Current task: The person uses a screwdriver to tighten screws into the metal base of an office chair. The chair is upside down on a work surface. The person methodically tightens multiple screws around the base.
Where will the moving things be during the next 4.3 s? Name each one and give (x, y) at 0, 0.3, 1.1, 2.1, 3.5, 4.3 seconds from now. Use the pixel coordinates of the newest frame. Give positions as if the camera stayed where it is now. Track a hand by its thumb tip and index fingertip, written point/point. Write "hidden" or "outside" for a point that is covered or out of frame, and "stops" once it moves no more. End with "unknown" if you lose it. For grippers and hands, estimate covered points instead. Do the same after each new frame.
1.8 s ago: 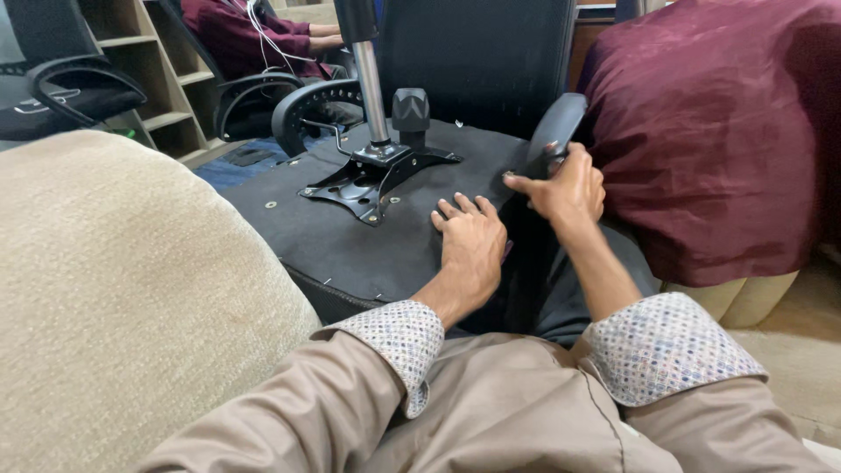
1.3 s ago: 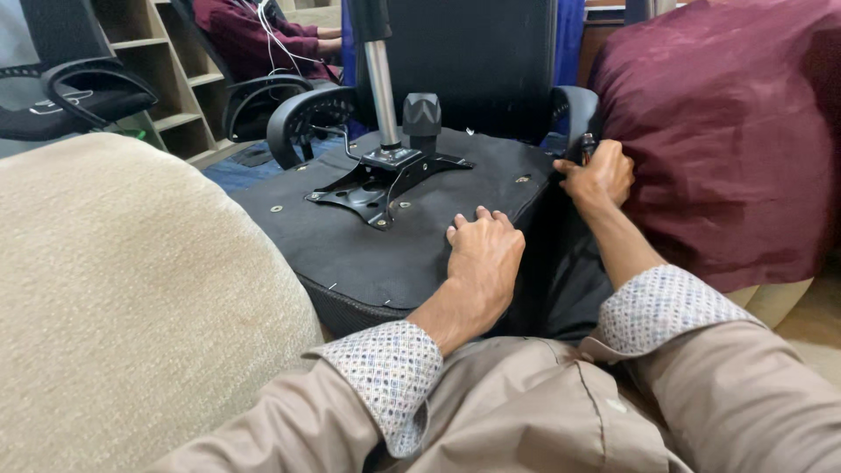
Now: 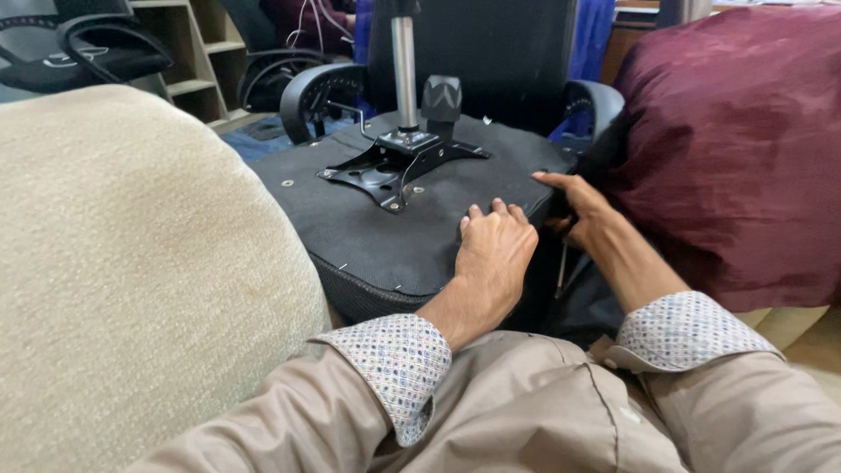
red and black screwdriver: (569, 236) (567, 223) (534, 229) (571, 150) (555, 119) (535, 115)
black chair seat with metal base and gas cylinder: (397, 194) (396, 194) (385, 175) (392, 178) stops
left hand: (505, 268)/(509, 204) (507, 242)/(510, 221) (431, 233)/(458, 205) (504, 189)/(506, 179) (506, 186)/(509, 172) (527, 150)/(521, 146)
right hand: (537, 174)/(542, 189) (534, 165)/(538, 183) (511, 178)/(526, 195) (566, 103)/(571, 99) (573, 71)/(587, 53) (540, 77)/(547, 58)

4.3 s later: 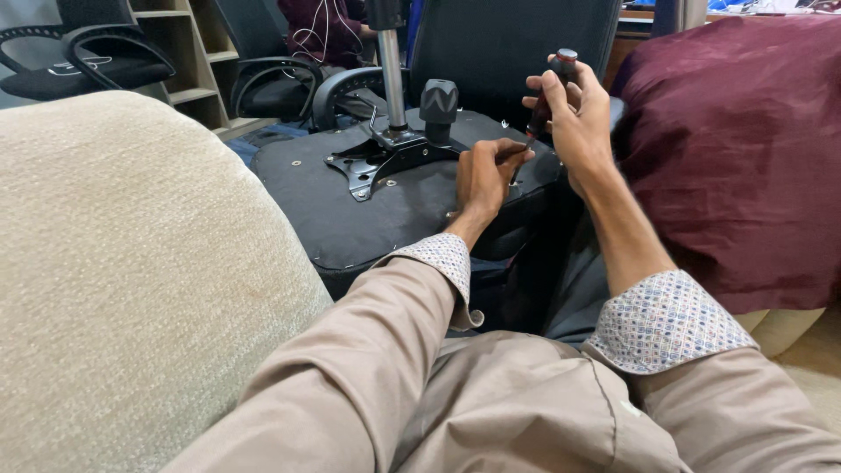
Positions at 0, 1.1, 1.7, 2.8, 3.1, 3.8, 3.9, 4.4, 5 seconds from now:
red and black screwdriver: (539, 118) (535, 116) (541, 119) (535, 120) (541, 123) (539, 124) (536, 123) (543, 126) (550, 132)
left hand: (529, 154)/(523, 149) (533, 150)/(533, 153) (530, 156)/(526, 153) (533, 151)/(526, 148) (538, 158)/(522, 151) (534, 160)/(522, 163) stops
right hand: (545, 81)/(552, 62) (528, 112)/(544, 86) (533, 112)/(546, 86) (526, 108)/(534, 78) (526, 122)/(549, 114) (527, 117)/(554, 104) (531, 113)/(555, 90) (528, 119)/(547, 109) (527, 117)/(542, 110)

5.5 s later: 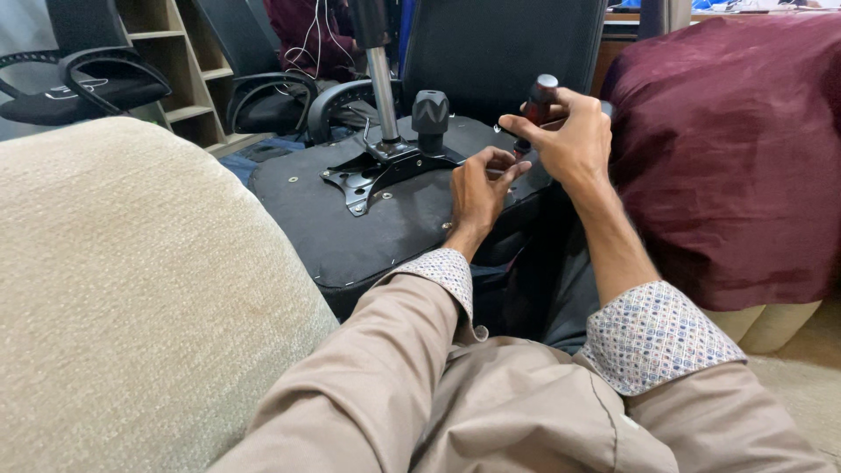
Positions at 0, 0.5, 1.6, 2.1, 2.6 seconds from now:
right hand: (511, 124)/(533, 113) (516, 123)/(531, 94) (516, 115)/(528, 84) (522, 105)/(534, 69) (510, 115)/(543, 92)

